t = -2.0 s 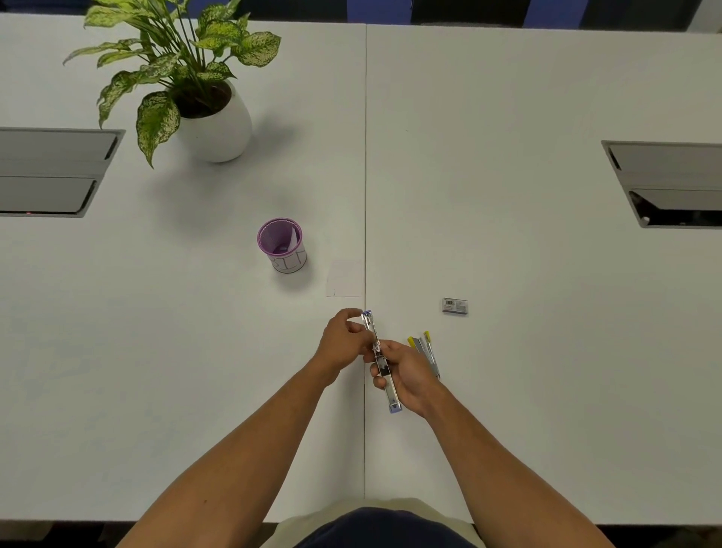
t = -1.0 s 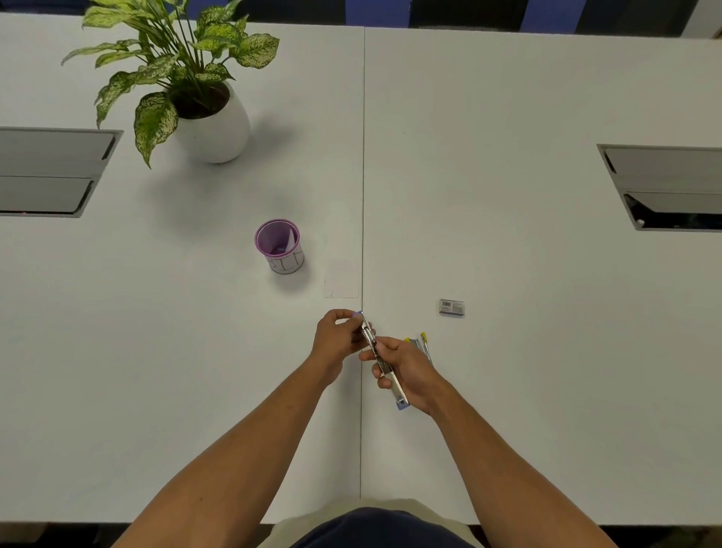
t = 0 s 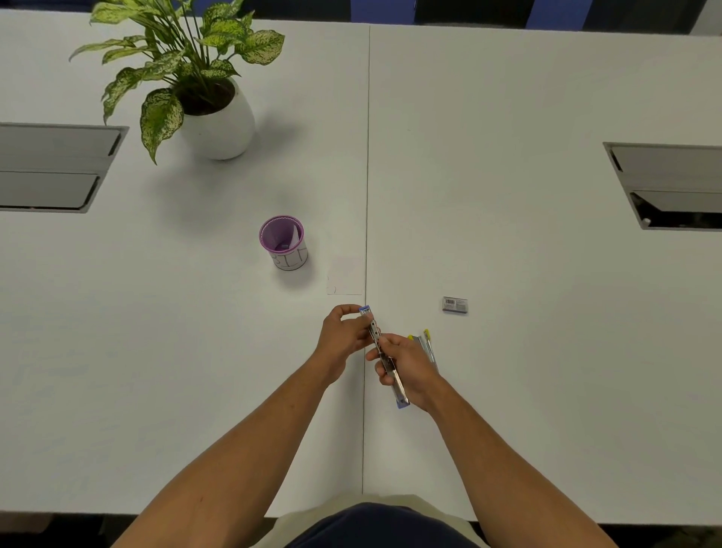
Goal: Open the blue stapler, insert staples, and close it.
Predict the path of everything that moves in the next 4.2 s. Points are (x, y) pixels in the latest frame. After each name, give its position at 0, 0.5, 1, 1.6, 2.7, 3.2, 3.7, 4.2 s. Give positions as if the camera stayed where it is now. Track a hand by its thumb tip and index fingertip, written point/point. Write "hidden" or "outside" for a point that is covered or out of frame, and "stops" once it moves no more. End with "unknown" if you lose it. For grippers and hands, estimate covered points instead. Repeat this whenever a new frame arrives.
blue and silver stapler: (384, 357) (383, 356) (384, 357) (381, 359) (378, 345) (386, 348) (385, 345) (380, 341)
left hand: (371, 314)/(364, 311) (372, 323)/(363, 309) (369, 320)/(361, 309) (370, 324)/(365, 315) (373, 333)/(376, 320) (395, 320)/(396, 324) (389, 319)/(393, 318) (385, 318)/(392, 319)
right hand: (380, 341)/(366, 344) (381, 342)/(366, 346) (381, 341)/(363, 344) (377, 343)/(362, 348) (379, 320)/(380, 322) (388, 314)/(367, 324) (383, 317)/(366, 327) (381, 314)/(365, 324)

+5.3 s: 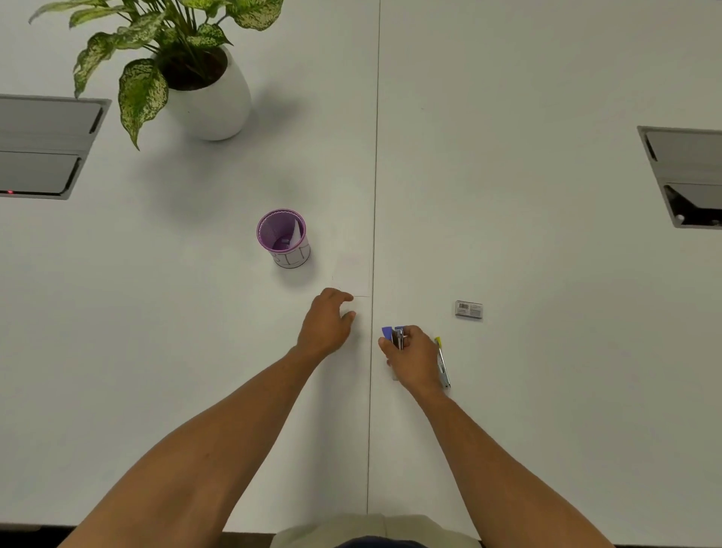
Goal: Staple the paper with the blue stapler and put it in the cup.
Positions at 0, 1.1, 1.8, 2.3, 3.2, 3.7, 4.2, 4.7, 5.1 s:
blue and silver stapler: (396, 348) (393, 333) (394, 353) stops
small white paper: (350, 277) (349, 290) (360, 307) (374, 312) (395, 335) (395, 337) (393, 338) (391, 346) (376, 341)
left hand: (351, 310)/(349, 296) (346, 304)/(347, 297) (354, 310)/(360, 310) (364, 283)/(375, 292) (385, 313)/(388, 317) (388, 319)/(388, 318) (387, 314)/(386, 319) (374, 325)/(386, 330) (363, 330)/(360, 335)
right hand: (382, 338)/(394, 336) (374, 321)/(397, 302) (358, 313)/(364, 299) (387, 303)/(384, 294) (410, 321)/(404, 312) (407, 316)/(405, 311) (399, 316)/(401, 310) (411, 327)/(404, 318) (409, 323)/(406, 327)

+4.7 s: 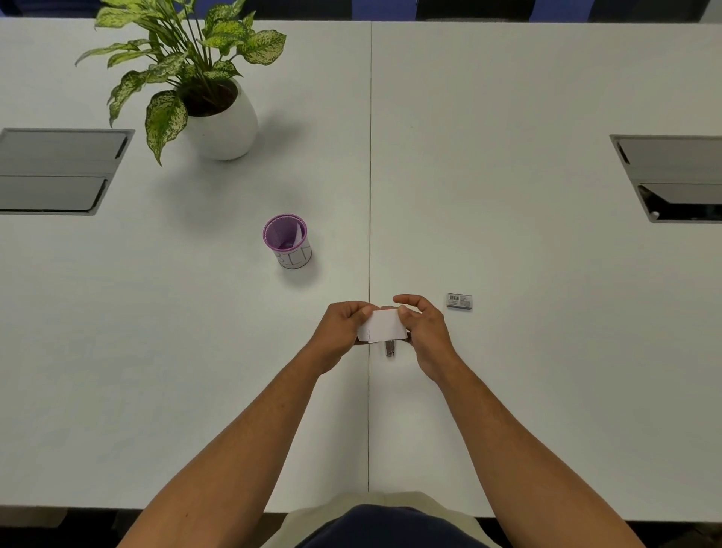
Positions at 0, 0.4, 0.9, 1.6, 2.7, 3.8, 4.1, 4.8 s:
blue and silver stapler: (390, 347) (390, 347) (388, 329) (395, 335) (392, 339) (391, 341) (394, 342) (389, 336)
small white paper: (384, 324) (371, 324) (354, 322) (363, 312) (381, 316) (374, 315) (364, 311) (354, 306)
left hand: (368, 308)/(380, 313) (359, 314)/(356, 319) (339, 313)/(340, 317) (346, 304)/(348, 304) (368, 305)/(369, 306) (359, 309)/(360, 307) (346, 309)/(344, 307) (340, 304)/(342, 300)
right hand: (402, 309)/(395, 301) (401, 308)/(399, 312) (377, 333)/(399, 318) (390, 328)/(386, 319) (384, 323)/(378, 326) (382, 340)/(387, 332) (383, 342)/(393, 339) (376, 334)/(396, 331)

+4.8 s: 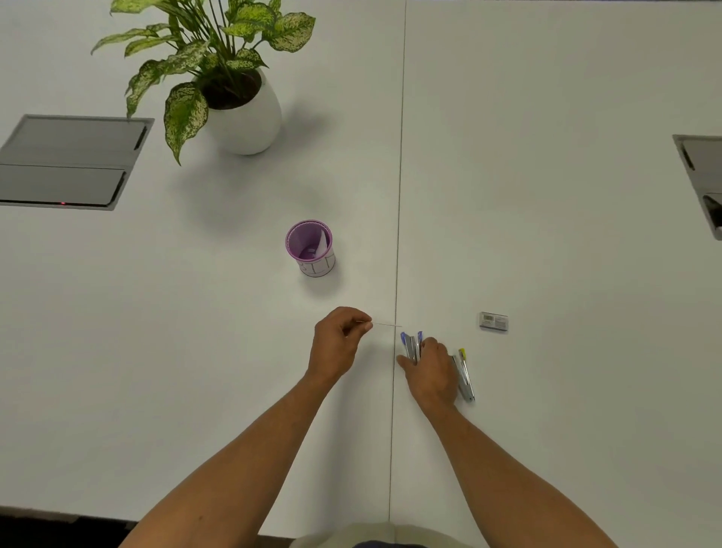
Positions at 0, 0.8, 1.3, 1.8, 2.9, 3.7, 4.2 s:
blue and silver stapler: (414, 353) (415, 363) (415, 363) (415, 363) (415, 363) (415, 352) (377, 339)
yellow and silver stapler: (463, 375) (463, 375) (463, 375) (463, 375) (463, 375) (461, 363) (440, 341)
small white paper: (381, 327) (399, 339) (399, 337) (394, 333) (319, 242) stops
left hand: (367, 324)/(369, 320) (386, 336)/(376, 318) (387, 335)/(376, 318) (379, 330)/(377, 324) (317, 238)/(303, 235) (426, 359)/(404, 331) (377, 343)/(369, 320)
right hand: (402, 354)/(424, 352) (414, 341)/(416, 342) (419, 335)/(416, 341) (413, 334)/(412, 333) (458, 342)/(457, 337) (456, 370)/(465, 372) (433, 347)/(444, 347)

